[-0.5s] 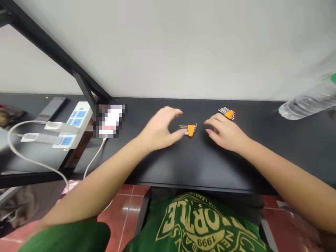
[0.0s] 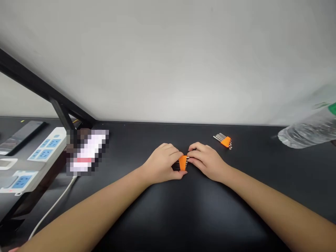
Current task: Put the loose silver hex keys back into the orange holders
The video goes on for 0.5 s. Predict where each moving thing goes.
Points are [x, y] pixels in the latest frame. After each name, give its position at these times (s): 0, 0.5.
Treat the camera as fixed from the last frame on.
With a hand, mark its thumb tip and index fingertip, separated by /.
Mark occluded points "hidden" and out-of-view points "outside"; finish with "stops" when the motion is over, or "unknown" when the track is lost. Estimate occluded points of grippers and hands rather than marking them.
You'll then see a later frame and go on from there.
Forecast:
left hand: [184, 172]/[183, 160] [191, 177]/[187, 159]
right hand: [189, 158]/[186, 161] [190, 158]/[190, 169]

